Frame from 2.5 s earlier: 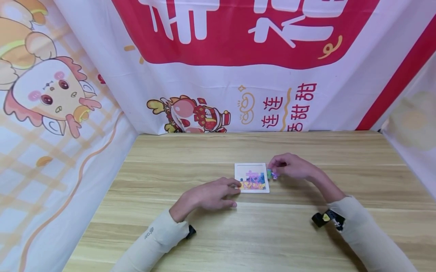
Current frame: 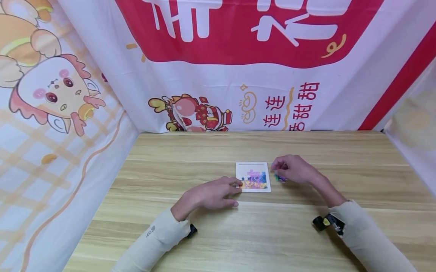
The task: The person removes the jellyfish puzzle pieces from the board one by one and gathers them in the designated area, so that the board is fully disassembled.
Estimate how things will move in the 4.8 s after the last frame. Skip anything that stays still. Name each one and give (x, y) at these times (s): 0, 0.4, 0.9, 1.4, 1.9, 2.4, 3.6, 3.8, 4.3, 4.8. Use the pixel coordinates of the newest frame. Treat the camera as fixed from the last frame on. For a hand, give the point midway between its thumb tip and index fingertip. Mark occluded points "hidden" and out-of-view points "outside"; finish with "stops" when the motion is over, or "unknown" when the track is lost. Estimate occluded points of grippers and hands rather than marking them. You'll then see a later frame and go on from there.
pink and purple jellyfish puzzle piece: (253, 176) (253, 176) (253, 176) (253, 176) (252, 177) (253, 176) (256, 174) (259, 174) (268, 175) (278, 176)
left hand: (237, 197) (237, 197) (245, 197) (246, 198) unknown
right hand: (270, 171) (263, 171) (255, 171) (250, 175) (249, 176) (248, 174) (252, 169) (255, 169) (265, 170) (273, 171)

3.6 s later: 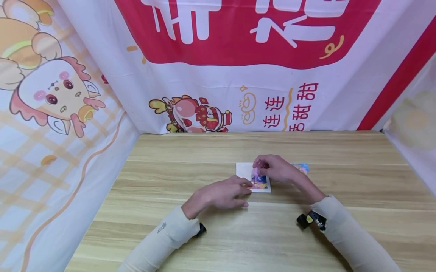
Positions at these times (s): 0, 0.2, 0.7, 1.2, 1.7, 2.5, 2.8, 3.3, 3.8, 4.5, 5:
pink and purple jellyfish puzzle piece: (256, 175) (259, 174) (268, 175) (278, 176) (284, 175) (293, 176) (294, 177) (294, 180) stops
right hand: (252, 169) (255, 170) (265, 170) (273, 171) (281, 170) (289, 171) (289, 172) (289, 174) (288, 174) (278, 172) (269, 170)

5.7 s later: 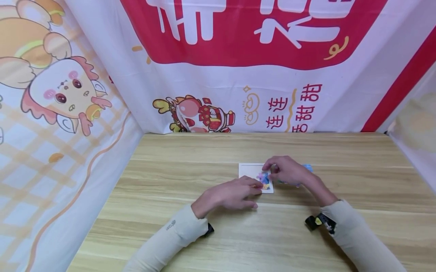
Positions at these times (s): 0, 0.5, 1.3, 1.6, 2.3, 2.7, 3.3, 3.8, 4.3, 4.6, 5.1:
blue and pink puzzle piece: (264, 178) (263, 178) (263, 177) (265, 176) (276, 177) (282, 176) (290, 176) (298, 177) (304, 177) (307, 178) (310, 179)
right hand: (262, 174) (260, 176) (259, 173) (260, 171) (273, 172) (279, 173) (286, 172) (293, 172) (299, 172) (301, 174) (304, 175)

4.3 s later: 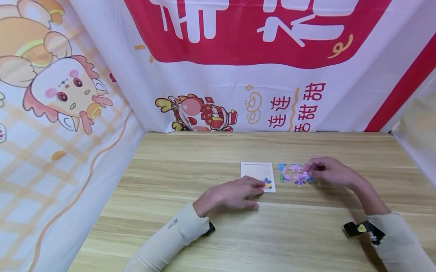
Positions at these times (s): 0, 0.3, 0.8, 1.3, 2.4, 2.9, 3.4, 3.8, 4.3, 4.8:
right hand: (302, 172) (304, 174) (308, 175) (307, 175) (283, 172) (267, 175) (256, 178) (247, 182) stops

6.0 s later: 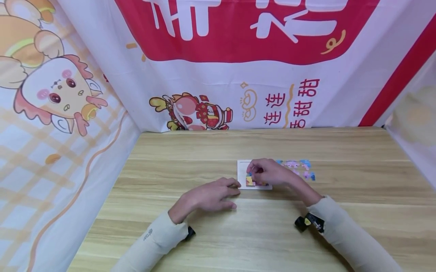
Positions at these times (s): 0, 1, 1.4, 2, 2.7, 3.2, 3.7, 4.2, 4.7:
yellow corner puzzle piece with teal tab: (250, 181) (266, 181) (271, 183) (277, 183) (283, 185) (285, 187) stops
right hand: (247, 175) (262, 176) (267, 177) (273, 178) (279, 180) (280, 182) (280, 183) (276, 181) (266, 177)

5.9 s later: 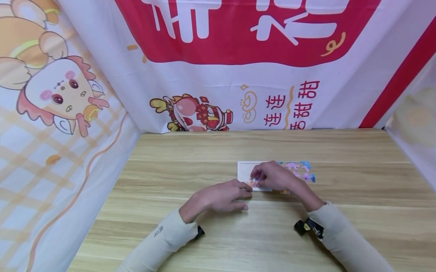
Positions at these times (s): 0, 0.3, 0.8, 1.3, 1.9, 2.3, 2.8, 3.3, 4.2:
orange and pink puzzle piece: (253, 184) (253, 184) (253, 183) (253, 183) (264, 184) (269, 184) (276, 184) (284, 184) (295, 188)
right hand: (251, 182) (250, 182) (251, 181) (251, 179) (261, 178) (266, 179) (272, 179) (279, 179) (291, 183)

